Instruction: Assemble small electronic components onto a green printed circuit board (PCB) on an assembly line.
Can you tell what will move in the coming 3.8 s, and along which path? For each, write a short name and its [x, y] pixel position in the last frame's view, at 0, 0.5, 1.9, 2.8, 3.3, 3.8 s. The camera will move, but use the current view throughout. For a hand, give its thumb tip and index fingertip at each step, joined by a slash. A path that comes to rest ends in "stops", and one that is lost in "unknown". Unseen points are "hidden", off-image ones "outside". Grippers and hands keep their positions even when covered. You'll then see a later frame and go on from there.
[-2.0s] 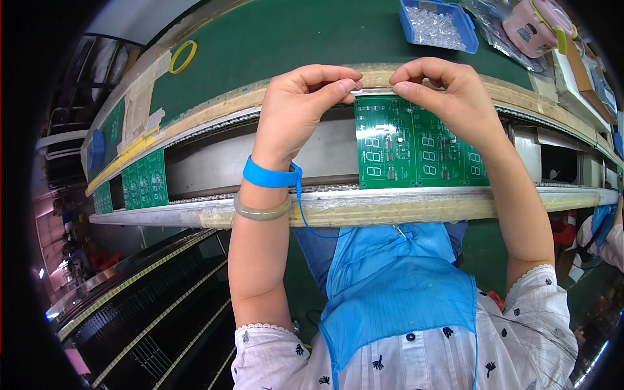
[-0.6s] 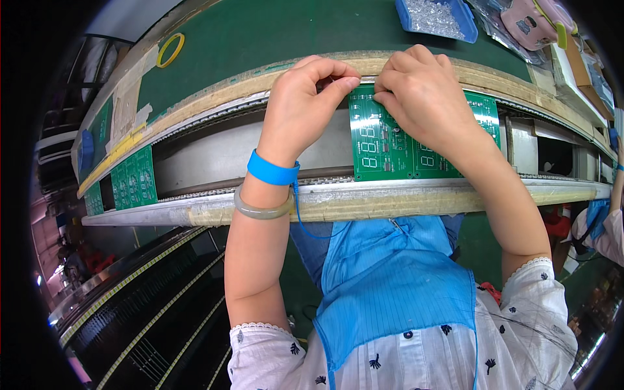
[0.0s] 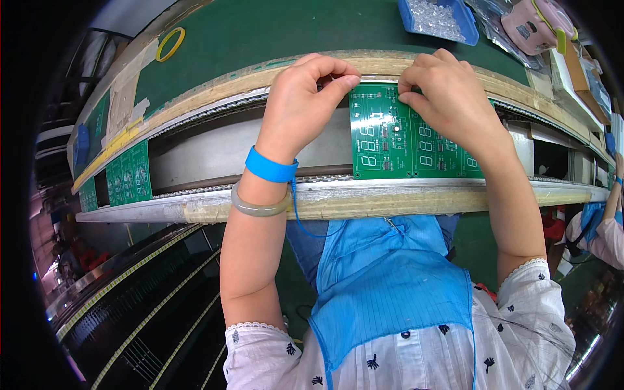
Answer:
small clear LED: hidden [413, 78] [411, 89] stops
right hand: [408, 93]/[411, 86] [418, 77]/[406, 69] [418, 91]/[423, 87] stops

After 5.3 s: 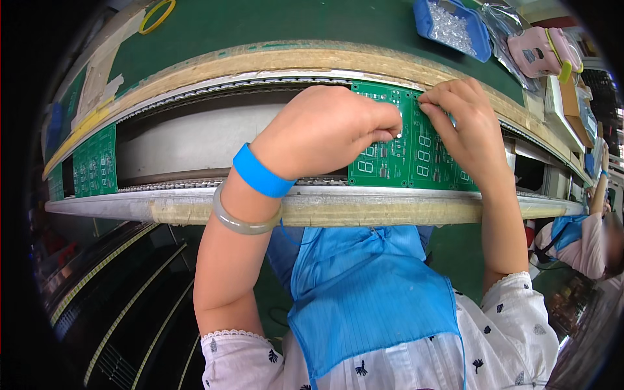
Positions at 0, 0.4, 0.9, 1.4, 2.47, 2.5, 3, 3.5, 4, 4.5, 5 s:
small clear LED: hidden hidden hidden hidden [418, 41] [415, 48] [402, 72] [382, 82] [373, 88] [371, 85] [372, 79]
left hand: [385, 140]/[390, 131] [380, 142]/[380, 135] [377, 140]/[376, 136] [375, 141]/[375, 136] [347, 80]/[348, 76] [347, 80]/[348, 76] [349, 77]/[348, 73] [351, 77]/[349, 72] [356, 79]/[353, 72] stops
right hand: [427, 108]/[429, 101] [428, 106]/[432, 102] [428, 105]/[432, 103] [435, 90]/[438, 83] [432, 41]/[422, 31] [425, 50]/[412, 41] [411, 73]/[400, 66] [394, 88]/[388, 78] [392, 96]/[381, 85] stops

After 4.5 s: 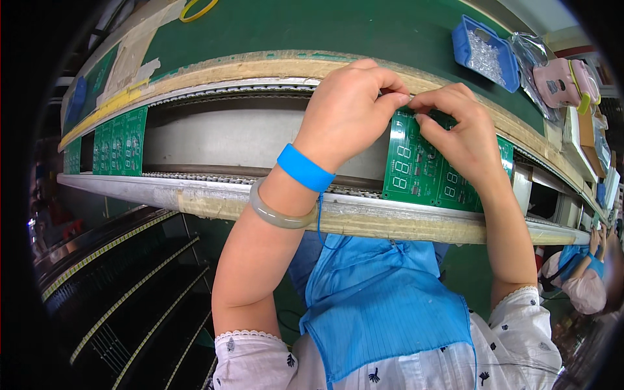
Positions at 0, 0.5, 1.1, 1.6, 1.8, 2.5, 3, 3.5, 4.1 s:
left hand: [400, 99]/[396, 91] [401, 98]/[396, 91] [402, 98]/[399, 91] [402, 100]/[400, 93] [402, 105]/[399, 99] [398, 111]/[398, 109] [396, 110]/[396, 107] [394, 107]/[394, 104] [399, 117]/[401, 109]
right hand: [427, 118]/[416, 104] [425, 119]/[419, 107] [428, 120]/[420, 106] [425, 119]/[418, 104] [433, 113]/[429, 88] [437, 110]/[432, 87] [442, 110]/[435, 87] [443, 108]/[436, 87] [465, 93]/[460, 78]

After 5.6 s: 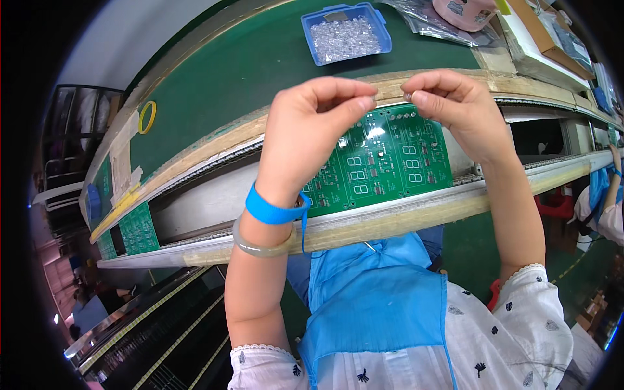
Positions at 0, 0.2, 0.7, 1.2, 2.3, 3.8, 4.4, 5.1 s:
small clear LED: [375, 97] [377, 114] [373, 126] [377, 131] [400, 130] [395, 132] [396, 135] hidden
small clear LED: [408, 97] [408, 110] [395, 116] [392, 117] hidden hidden hidden hidden
left hand: [368, 100]/[368, 91] [374, 117]/[374, 105] [367, 129]/[365, 123] [370, 134]/[368, 129] [394, 132]/[392, 121] [386, 136]/[390, 130] [388, 140]/[390, 133] [340, 35]/[341, 38]
right hand: [414, 97]/[401, 87] [415, 112]/[405, 95] [406, 123]/[395, 106] [404, 120]/[392, 107] [411, 135]/[412, 125] [417, 111]/[422, 100] [417, 104]/[421, 94] [363, 30]/[364, 32]

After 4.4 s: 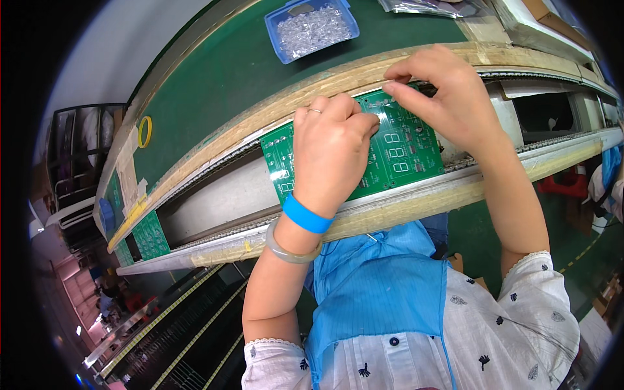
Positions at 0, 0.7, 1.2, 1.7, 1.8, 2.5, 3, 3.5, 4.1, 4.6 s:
small clear LED: hidden hidden [295, 12] [298, 103] [295, 110] [292, 125] [293, 131] [292, 130] [292, 131] [315, 136]
small clear LED: hidden hidden [307, 7] [320, 92] [319, 97] [322, 109] [324, 125] [325, 125] [323, 126] hidden
left hand: [370, 129]/[372, 122] [308, 27]/[312, 30] [286, 20]/[297, 12] [290, 107]/[295, 93] [288, 116]/[293, 103] [285, 132]/[288, 115] [287, 136]/[289, 126] [288, 137]/[289, 126] [289, 138]/[290, 127] [310, 141]/[310, 132]
right hand: [394, 88]/[398, 77] [334, 18]/[336, 20] [316, 7]/[313, 6] [324, 94]/[315, 83] [324, 97]/[316, 88] [325, 111]/[322, 108] [332, 123]/[332, 117] [331, 126]/[334, 117] [329, 125]/[332, 119] [332, 113]/[336, 104]

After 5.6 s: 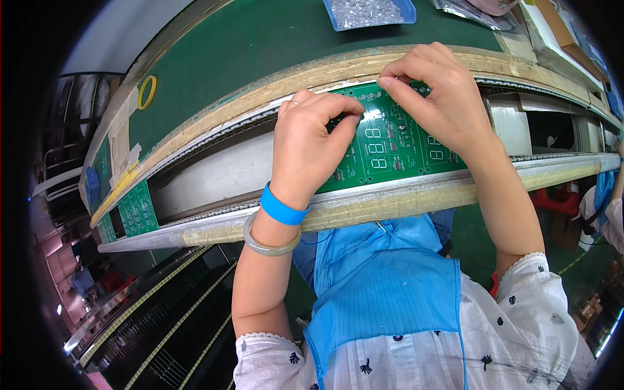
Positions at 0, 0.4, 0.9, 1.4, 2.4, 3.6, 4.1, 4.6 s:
small clear LED: hidden hidden hidden outside [265, 99] hidden [273, 109] [292, 112]
small clear LED: hidden hidden hidden outside [293, 93] [292, 107] [292, 113] [304, 110]
left hand: [353, 118]/[355, 111] [355, 111]/[353, 105] [357, 2]/[355, 7] outside [258, 107]/[260, 93] unknown

